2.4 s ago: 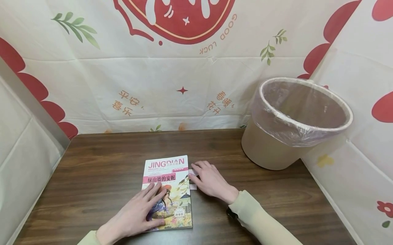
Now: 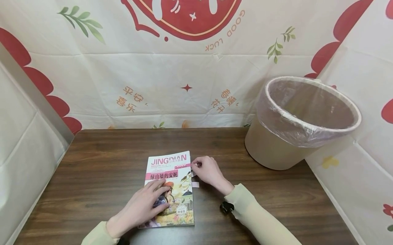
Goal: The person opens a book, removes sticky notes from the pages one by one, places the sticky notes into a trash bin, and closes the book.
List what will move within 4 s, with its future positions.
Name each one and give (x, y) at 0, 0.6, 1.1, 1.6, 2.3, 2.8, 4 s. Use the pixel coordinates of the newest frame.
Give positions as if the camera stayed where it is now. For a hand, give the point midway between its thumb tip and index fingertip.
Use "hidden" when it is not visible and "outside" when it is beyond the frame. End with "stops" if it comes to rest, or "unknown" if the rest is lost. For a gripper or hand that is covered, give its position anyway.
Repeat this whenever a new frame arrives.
left hand: (176, 196) (177, 194) (178, 190) (180, 186) (183, 182) (185, 174) (185, 172)
right hand: (198, 166) (198, 165) (196, 164) (196, 163) (193, 163) (191, 161) (182, 158)

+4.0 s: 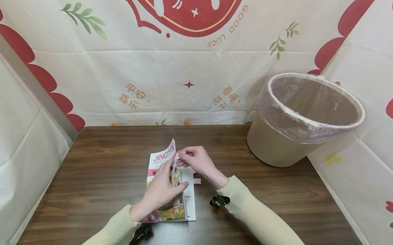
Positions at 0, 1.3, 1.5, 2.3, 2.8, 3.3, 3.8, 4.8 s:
paperback book with pink illustrated cover: (171, 184) (175, 184) (180, 185) (183, 185) (183, 185) (182, 185) (177, 184) (171, 184)
left hand: (187, 169) (182, 167) (183, 167) (183, 167) (183, 166) (180, 167) (169, 166) (156, 169)
right hand: (184, 155) (186, 151) (187, 151) (188, 151) (189, 151) (195, 152) (205, 156) (211, 159)

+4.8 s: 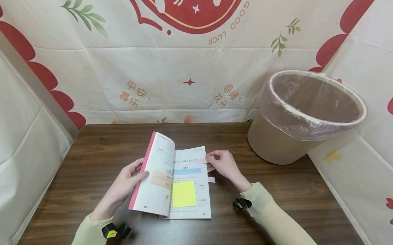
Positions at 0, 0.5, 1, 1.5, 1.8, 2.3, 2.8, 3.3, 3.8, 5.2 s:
left hand: (157, 167) (151, 167) (148, 168) stops
right hand: (212, 157) (213, 161) (213, 162) (213, 164) (213, 163) (208, 167) (198, 178) (195, 185) (193, 191) (192, 198)

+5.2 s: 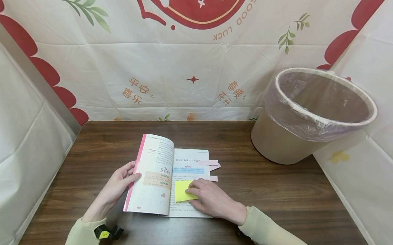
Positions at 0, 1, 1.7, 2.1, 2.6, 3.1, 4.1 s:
yellow sticky note: (185, 191) (185, 187) (185, 186) (186, 185) (188, 184) (189, 183) (191, 182)
right hand: (194, 198) (195, 194) (196, 190) (198, 187) (200, 185) (201, 184) (203, 184)

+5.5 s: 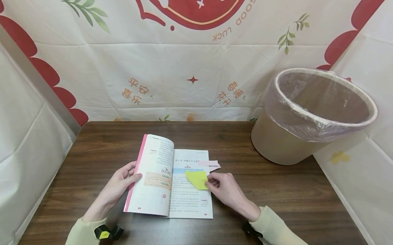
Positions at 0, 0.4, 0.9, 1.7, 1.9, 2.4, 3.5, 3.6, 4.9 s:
yellow sticky note: (198, 180) (201, 177) (207, 172) (216, 158) (219, 154) (230, 143) (292, 98) (296, 96) (323, 97)
right hand: (211, 183) (215, 181) (220, 176) (230, 162) (234, 159) (246, 149) (313, 104) (316, 103) (343, 102)

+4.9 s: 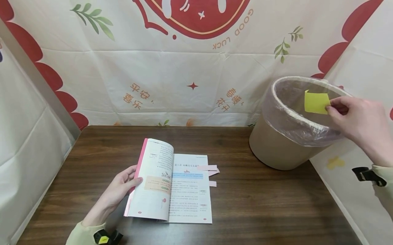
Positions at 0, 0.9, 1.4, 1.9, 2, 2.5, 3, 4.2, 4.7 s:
right hand: (336, 108) (335, 111) (333, 112) (331, 111) (330, 110) (316, 112) (293, 122) (260, 141) (250, 148)

